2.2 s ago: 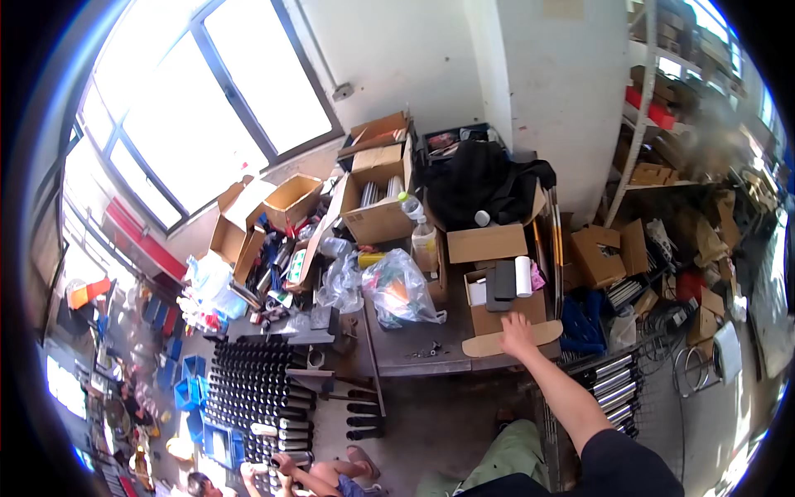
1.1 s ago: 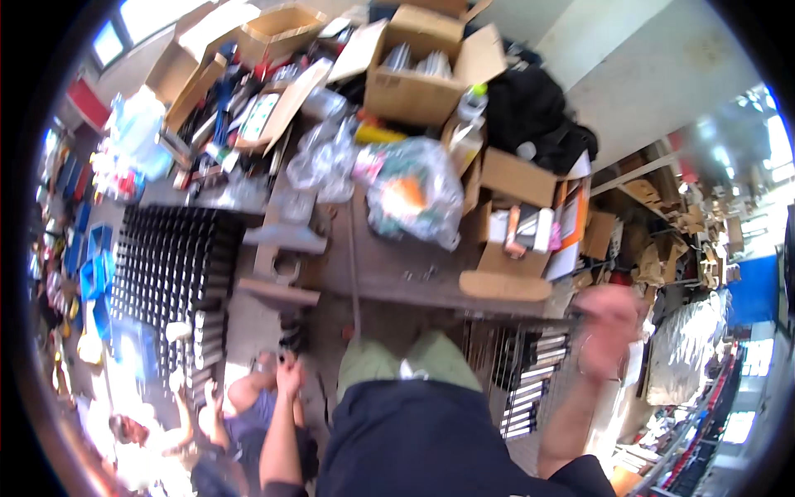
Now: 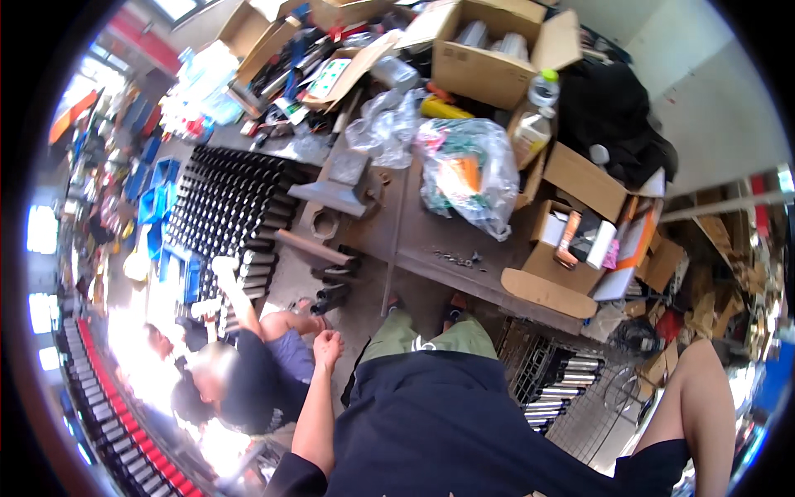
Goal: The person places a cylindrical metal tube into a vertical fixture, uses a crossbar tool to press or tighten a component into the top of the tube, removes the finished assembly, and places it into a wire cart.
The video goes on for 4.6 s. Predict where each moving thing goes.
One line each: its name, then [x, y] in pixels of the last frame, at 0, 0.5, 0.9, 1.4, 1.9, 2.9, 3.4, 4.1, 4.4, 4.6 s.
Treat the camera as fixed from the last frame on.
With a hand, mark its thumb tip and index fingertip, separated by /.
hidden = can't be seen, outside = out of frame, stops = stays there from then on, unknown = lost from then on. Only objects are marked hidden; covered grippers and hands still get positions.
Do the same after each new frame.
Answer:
long dark metal rod: [396, 239] [396, 239] [409, 244] [425, 252] [441, 227] [437, 261] [395, 257] [317, 94] [371, 98] [330, 112]
steel tube with black end caps: [331, 298] [331, 298] [322, 302] [327, 338] [230, 326] [286, 197] [306, 195] [275, 210] [270, 204] [270, 204]
left hand: [339, 332]/[341, 334] [339, 348]/[337, 352] [336, 312]/[326, 313] [328, 345]/[332, 355] [257, 339]/[235, 311] [283, 213]/[283, 168] [305, 183]/[273, 177] [280, 197]/[253, 211] [294, 247]/[287, 256] [237, 226]/[233, 236]
right hand: outside/[632, 488] [510, 445]/[478, 364] [421, 318]/[437, 312] [442, 286]/[440, 300] [463, 286]/[464, 297] [467, 364]/[474, 378] [474, 345]/[492, 339] [191, 127]/[197, 129] [339, 5]/[348, 7] [379, 30]/[391, 39]

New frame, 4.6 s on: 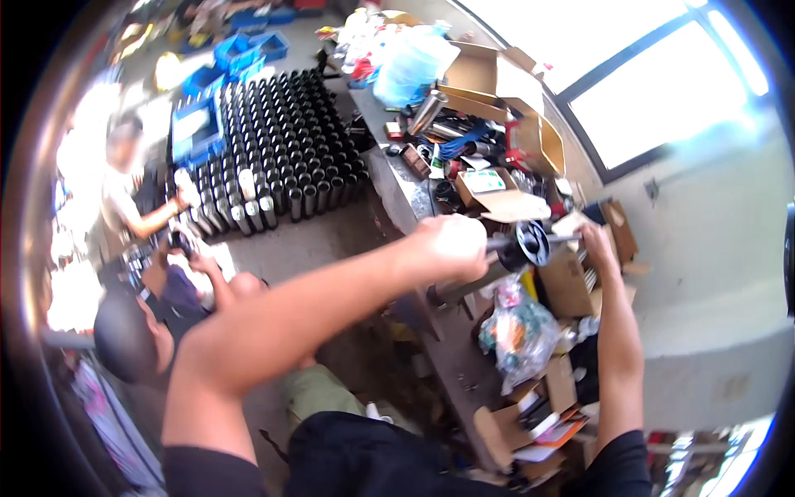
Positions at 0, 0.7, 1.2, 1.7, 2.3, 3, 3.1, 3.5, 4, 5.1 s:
long dark metal rod: [528, 241] [512, 292] [435, 260] [529, 242] [534, 285] [519, 300] [513, 308] [539, 328] [540, 407] [502, 383]
steel tube with black end caps: [487, 267] [487, 267] [487, 267] [487, 267] [487, 267] [487, 267] [487, 267] [478, 258] [453, 261] [509, 325]
left hand: [469, 260]/[459, 262] [516, 170]/[497, 169] [529, 206]/[540, 184] [464, 251]/[459, 237] [505, 184]/[485, 180] [506, 194]/[499, 182] [510, 193]/[502, 179] [460, 291]/[485, 289] [420, 273]/[459, 239] [501, 296]/[498, 339]
right hand: [582, 227]/[577, 235] [542, 376]/[541, 395] [309, 248]/[310, 251] [579, 250]/[579, 248] [560, 371]/[560, 373] [520, 402]/[518, 409] [511, 404]/[510, 411] [524, 381]/[518, 387] [463, 445]/[459, 451] [413, 431]/[403, 429]

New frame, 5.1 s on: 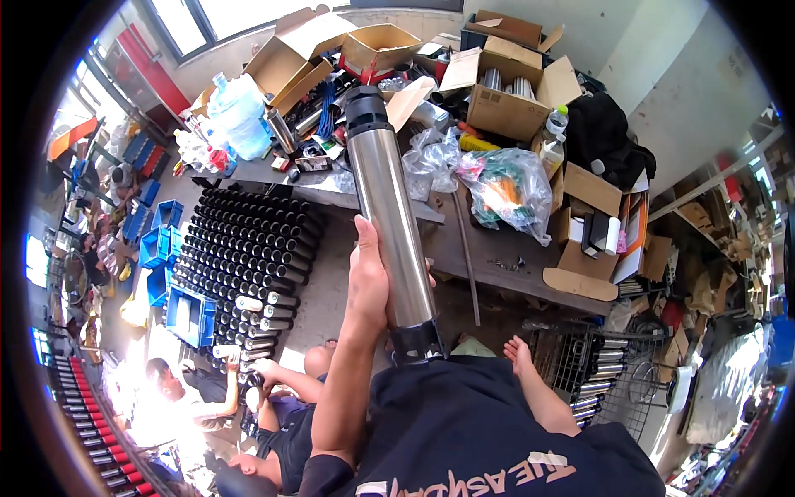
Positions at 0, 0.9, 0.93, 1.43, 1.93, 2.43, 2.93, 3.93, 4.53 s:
steel tube with black end caps: [391, 226] [412, 238] [410, 240] [400, 238] [565, 351] [574, 439] [570, 432] [567, 423] [567, 423]
left hand: [354, 220]/[411, 237] [379, 228]/[435, 245] [378, 228]/[431, 243] [365, 231]/[418, 245] [553, 358]/[557, 343] [470, 373]/[464, 367] [499, 382]/[488, 381] [489, 386]/[480, 389] [431, 390]/[424, 396]
right hand: [514, 335]/[508, 339] [513, 343]/[510, 348] [515, 345]/[512, 350] [506, 353]/[506, 355] [535, 385]/[536, 371] [567, 433]/[558, 441] [558, 430]/[560, 438] [564, 392]/[558, 387] [568, 383]/[559, 381]

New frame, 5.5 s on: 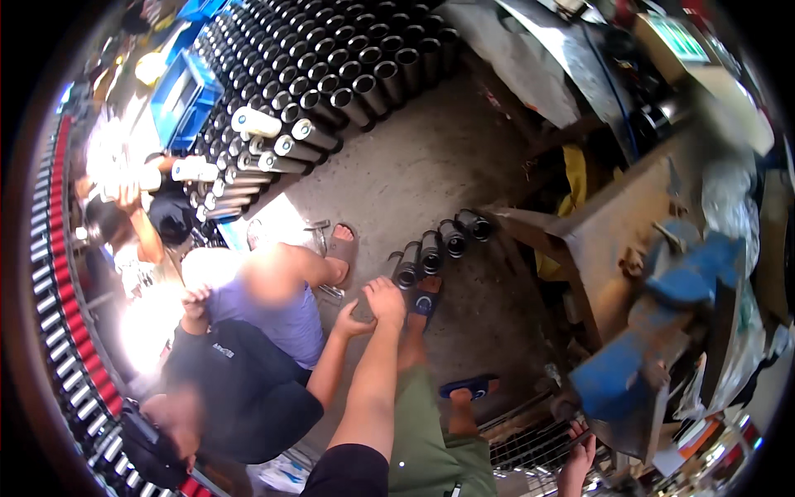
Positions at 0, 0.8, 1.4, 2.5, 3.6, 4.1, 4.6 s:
long dark metal rod: hidden [651, 398] [646, 473] hidden hidden hidden hidden
steel tube with black end caps: [369, 302] outside hidden hidden hidden hidden hidden
left hand: [400, 296]/[383, 278] outside unknown
right hand: [580, 443]/[585, 430] [586, 431]/[576, 436] [567, 491]/[556, 493] unknown

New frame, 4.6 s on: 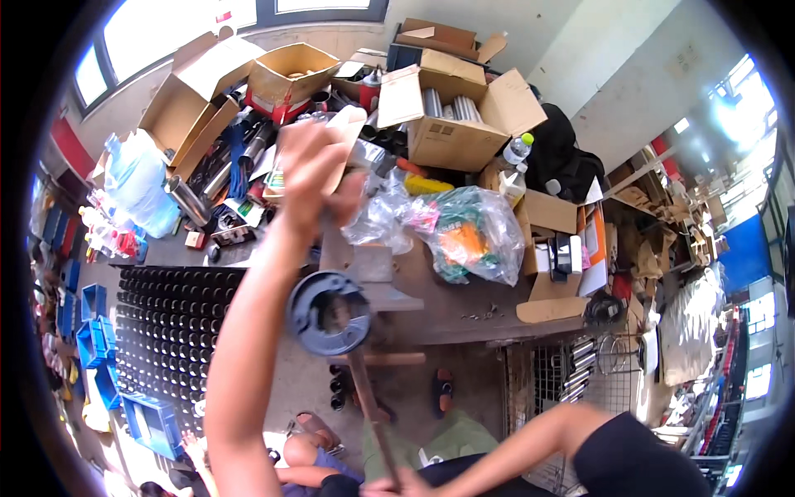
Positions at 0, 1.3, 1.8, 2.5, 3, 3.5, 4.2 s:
long dark metal rod: [353, 354] [356, 260] [405, 275] outside [751, 354] [591, 360] [527, 356]
steel tube with black end caps: [348, 321] [348, 321] [348, 321] [348, 321] [311, 338] [436, 401] [424, 388]
left hand: [358, 169]/[337, 159] [224, 327]/[208, 341] [246, 237]/[233, 236] [310, 338]/[295, 326] [319, 376]/[301, 333] [399, 411]/[450, 399] [386, 397]/[437, 379]
right hand: [370, 492]/outside [477, 206]/[483, 197] [538, 286]/[558, 269] [512, 371]/[519, 370] [613, 314]/[620, 323] [515, 370]/[518, 375] [493, 361]/[496, 369]

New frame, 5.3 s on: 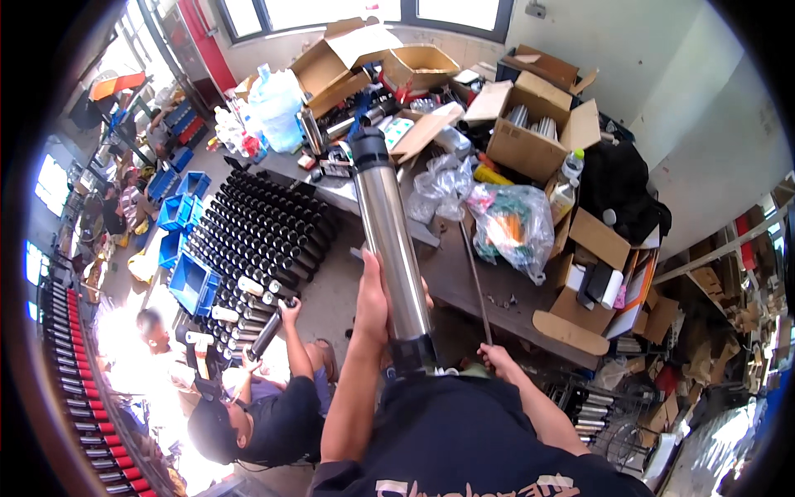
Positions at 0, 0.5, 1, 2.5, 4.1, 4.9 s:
long dark metal rod: [476, 283] [466, 284] [459, 286] stops
steel tube with black end caps: [393, 248] [397, 261] [390, 270] [386, 249] [387, 236] [566, 343]
left hand: [357, 254]/[413, 268] [366, 264]/[430, 269] [356, 264]/[414, 252] [362, 242]/[383, 244] [358, 250]/[411, 243] [524, 307]/[532, 287]
right hand: [481, 345]/[479, 354] [467, 328]/[463, 330] [481, 341]/[481, 345] [503, 364]/[504, 369] [495, 364]/[497, 367] [523, 381]/[517, 372]

